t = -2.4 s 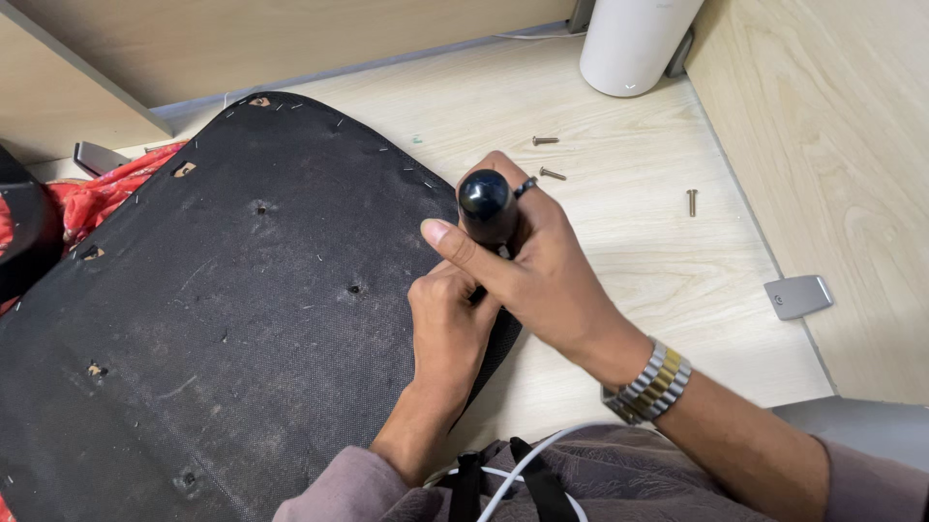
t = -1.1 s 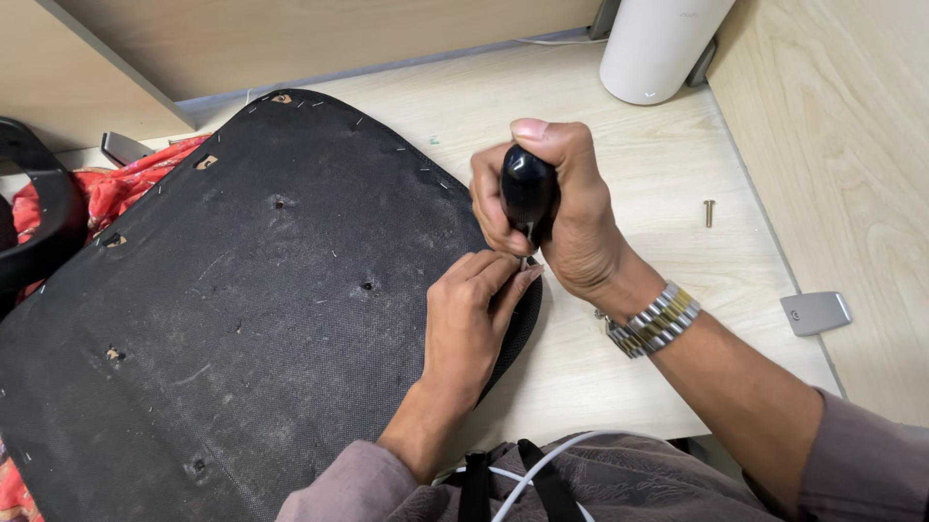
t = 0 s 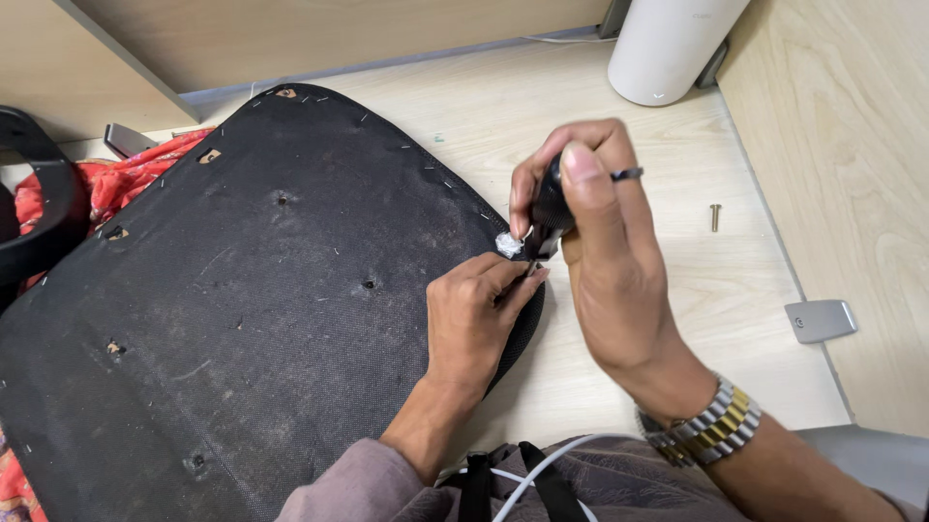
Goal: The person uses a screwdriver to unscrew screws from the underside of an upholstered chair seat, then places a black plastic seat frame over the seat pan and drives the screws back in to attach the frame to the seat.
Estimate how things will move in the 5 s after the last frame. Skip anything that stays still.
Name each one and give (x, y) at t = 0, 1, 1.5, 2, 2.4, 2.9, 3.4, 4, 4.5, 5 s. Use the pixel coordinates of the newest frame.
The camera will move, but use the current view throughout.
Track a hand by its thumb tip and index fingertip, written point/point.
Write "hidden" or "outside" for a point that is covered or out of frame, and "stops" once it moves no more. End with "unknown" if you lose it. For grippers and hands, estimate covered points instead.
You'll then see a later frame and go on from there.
black-handled screwdriver: (552, 210) (549, 215) (554, 221) (556, 206) (569, 188) (533, 205) (551, 202) (522, 219) (530, 206) (550, 210)
left hand: (540, 273)/(526, 268) (531, 282)/(523, 267) (523, 290)/(523, 268) (531, 286)/(522, 273) (535, 273)/(523, 266) (535, 272)/(524, 261) (532, 280)/(518, 271) (535, 275)/(529, 263) (535, 272)/(517, 273) (531, 283)/(534, 263)
right hand: (586, 167)/(546, 177) (587, 156)/(526, 208) (599, 163)/(531, 210) (604, 134)/(537, 190) (620, 107)/(546, 175) (552, 134)/(509, 219) (571, 115)/(537, 230) (550, 150)/(516, 253) (575, 150)/(511, 178) (561, 124)/(529, 235)

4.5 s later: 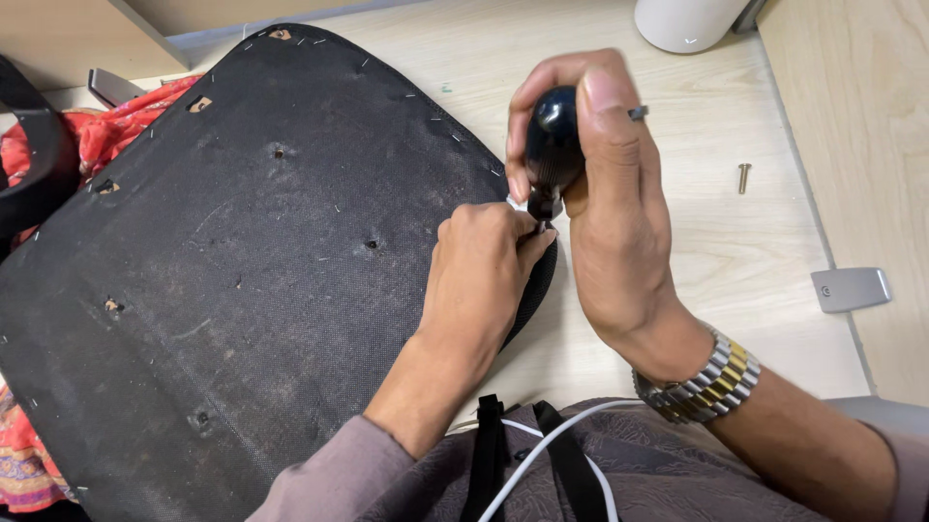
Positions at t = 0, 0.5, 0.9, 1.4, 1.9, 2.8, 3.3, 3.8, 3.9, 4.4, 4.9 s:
black-handled screwdriver: (552, 152) (573, 161) (561, 149) (585, 150) (551, 156) (553, 123) (554, 128) (578, 120) (579, 116) (587, 139) (598, 115)
left hand: (550, 236)/(530, 237) (545, 247)/(548, 226) (547, 242)/(539, 231) (552, 240)/(549, 222) (553, 238)/(536, 237) (555, 232)/(535, 231) (556, 237)/(535, 230) (555, 236)/(536, 228) (555, 235)/(536, 227) (559, 249)/(536, 235) (555, 253)/(539, 239)
right hand: (611, 78)/(529, 120) (591, 53)/(547, 190) (618, 65)/(537, 133) (592, 45)/(559, 188) (552, 98)/(521, 161) (596, 18)/(526, 132) (587, 22)/(521, 147) (630, 14)/(560, 167) (629, 7)/(557, 158) (626, 36)/(569, 180) (697, 34)/(555, 103)

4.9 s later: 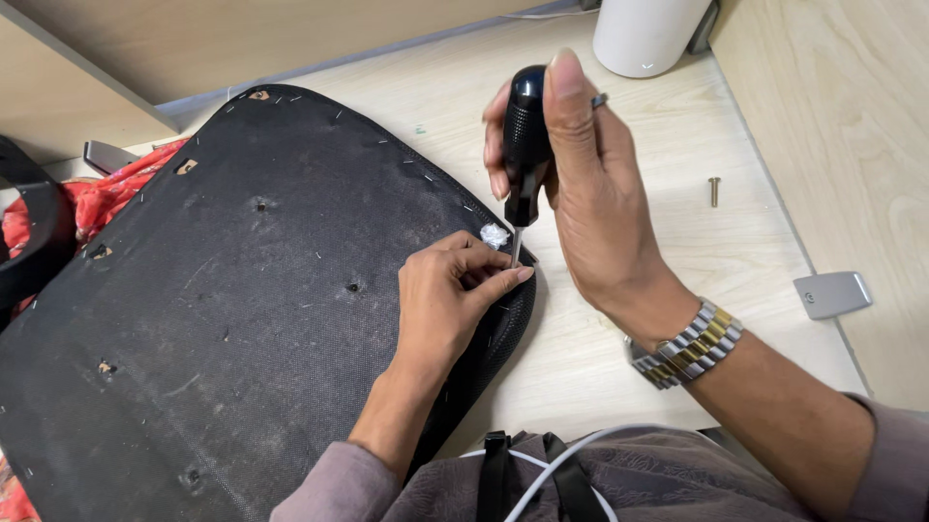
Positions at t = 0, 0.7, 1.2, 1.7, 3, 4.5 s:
black-handled screwdriver: (524, 152) (521, 167) (502, 169) (435, 201) (472, 169) (501, 177)
left hand: (524, 274)/(509, 262) (522, 274)/(503, 263) (518, 276)/(500, 267) (503, 268)/(496, 257) (511, 269)/(500, 265) (505, 262)/(492, 254)
right hand: (584, 84)/(493, 142) (541, 65)/(501, 183) (472, 234)/(468, 197) (446, 258)/(433, 226) (469, 239)/(465, 217) (460, 243)/(451, 200)

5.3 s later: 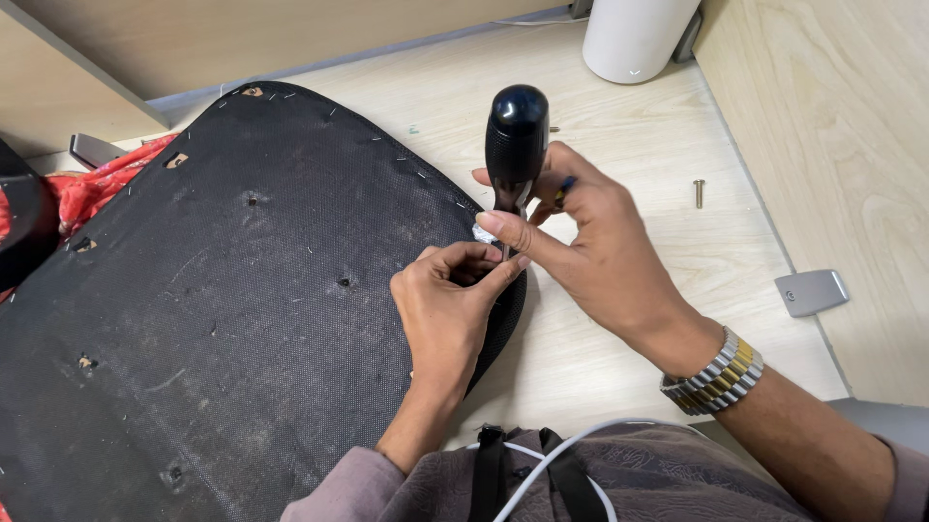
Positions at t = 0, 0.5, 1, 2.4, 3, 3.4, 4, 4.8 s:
black-handled screwdriver: (514, 160) (464, 184) (463, 176) (493, 155) (477, 182) (443, 170) (445, 178) (493, 157)
left hand: (516, 260)/(497, 256) (507, 264)/(498, 252) (514, 265)/(501, 253) (522, 265)/(509, 254) (513, 265)/(497, 253) (508, 264)/(500, 252) (512, 273)/(511, 256) (511, 264)/(521, 242)
right hand: (486, 229)/(483, 193) (470, 255)/(469, 221) (480, 235)/(464, 190) (481, 227)/(488, 189) (468, 246)/(463, 213) (466, 232)/(446, 186) (475, 242)/(454, 200) (488, 221)/(465, 189)

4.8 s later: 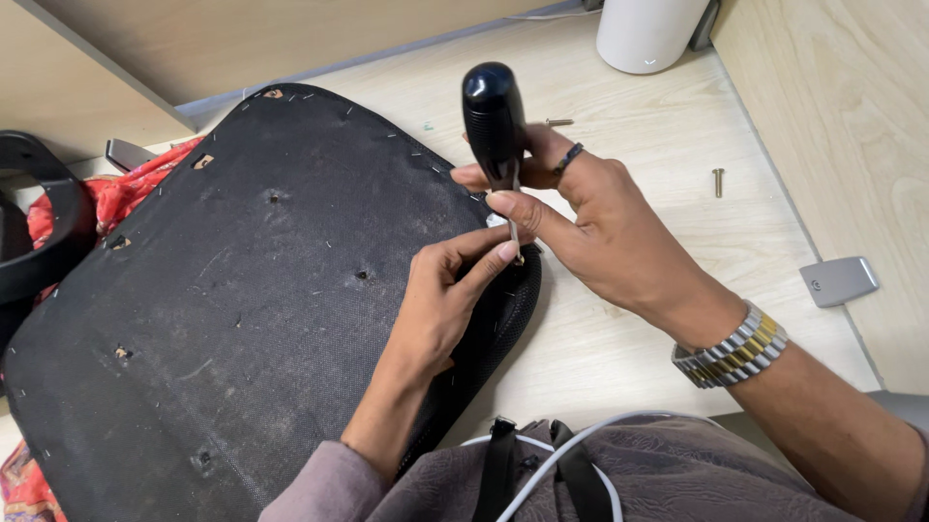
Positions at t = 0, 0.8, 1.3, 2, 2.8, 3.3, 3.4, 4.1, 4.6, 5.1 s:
black-handled screwdriver: (498, 142) (483, 154) (473, 146) (526, 170) (527, 147) (530, 145) (531, 143) (525, 151) (542, 137) (535, 142)
left hand: (517, 249)/(528, 228) (513, 241)/(505, 234) (512, 240)/(511, 233) (517, 246)/(514, 245) (518, 242)/(517, 236) stops
right hand: (492, 203)/(471, 173) (488, 222)/(465, 193) (491, 217)/(469, 202) (484, 231)/(461, 209) (493, 211)/(473, 206) (496, 204)/(479, 207) (496, 204)/(479, 207) (492, 207)/(476, 212) (501, 194)/(480, 195) (499, 198)/(476, 198)

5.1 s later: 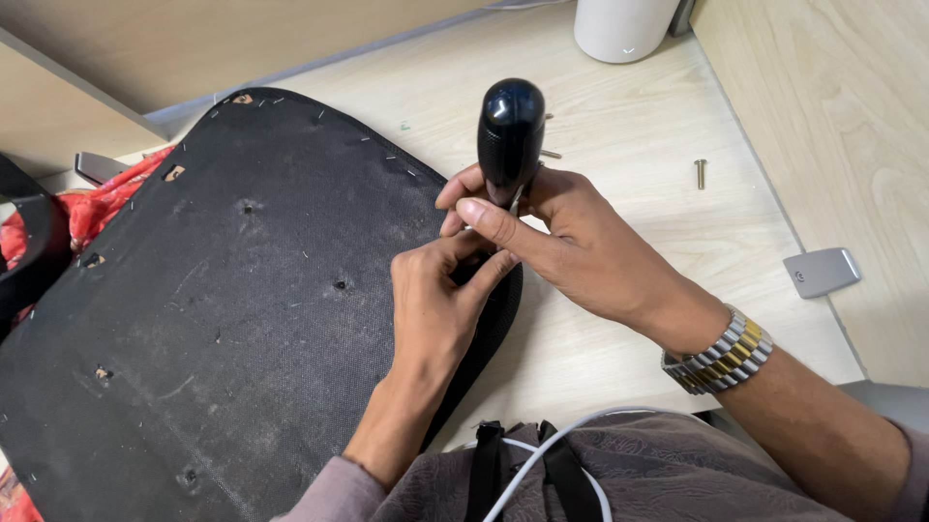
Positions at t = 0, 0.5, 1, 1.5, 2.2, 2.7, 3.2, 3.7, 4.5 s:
black-handled screwdriver: (509, 149) (501, 152) (493, 151) (490, 155) (500, 144) (481, 153) (484, 158) (490, 152) (507, 152)

